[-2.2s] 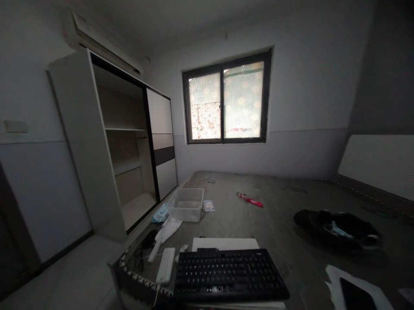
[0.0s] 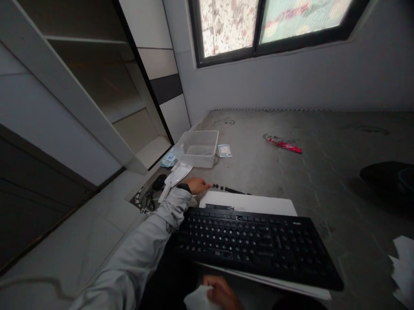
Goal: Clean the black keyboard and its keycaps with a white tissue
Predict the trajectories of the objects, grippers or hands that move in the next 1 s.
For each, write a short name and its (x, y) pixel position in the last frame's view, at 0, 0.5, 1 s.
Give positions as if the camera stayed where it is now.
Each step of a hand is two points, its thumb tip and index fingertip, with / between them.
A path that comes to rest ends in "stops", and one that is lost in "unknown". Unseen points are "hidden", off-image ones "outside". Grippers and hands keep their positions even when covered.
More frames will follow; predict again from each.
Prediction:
white tissue: (199, 300) outside (197, 304)
left hand: (214, 185)/(205, 191) (215, 198)/(210, 203) (213, 187)/(212, 187)
right hand: (209, 293)/(206, 298) (205, 301)/(202, 298) (204, 300)/(202, 301)

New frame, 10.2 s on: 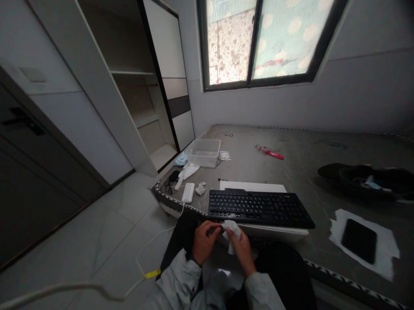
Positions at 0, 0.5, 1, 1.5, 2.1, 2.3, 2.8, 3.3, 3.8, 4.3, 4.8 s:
white tissue: (232, 231) (222, 234) (221, 232) stops
black keycap: (219, 225) (209, 212) (211, 211) (212, 213) (212, 211) (212, 211) (211, 211) hidden hidden hidden (212, 211)
left hand: (219, 228)/(221, 227) (210, 209)/(210, 211) (211, 209)/(212, 210) (213, 213)/(212, 210) (213, 212)/(214, 209) (213, 213)/(214, 209) (212, 210)/(210, 208) (213, 210)/(212, 216) (214, 209)/(212, 215) (214, 211)/(209, 210) (213, 211)/(214, 211)
right hand: (228, 228)/(227, 225) (219, 235)/(218, 235) (218, 234)/(217, 235) (219, 234)/(217, 235) (218, 234)/(217, 236) stops

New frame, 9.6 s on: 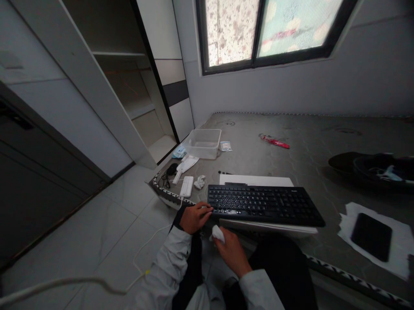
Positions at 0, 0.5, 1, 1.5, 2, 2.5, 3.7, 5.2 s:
white tissue: (218, 233) (217, 233) (217, 234) (217, 234) (216, 234) (217, 233) (218, 233) (208, 228)
right hand: (217, 238)/(213, 234) (216, 237)/(213, 234) (216, 238)/(213, 234) (217, 238)/(213, 235) (216, 238)/(213, 237) (216, 238)/(212, 236) (218, 238)/(213, 233) (210, 212)/(207, 226)

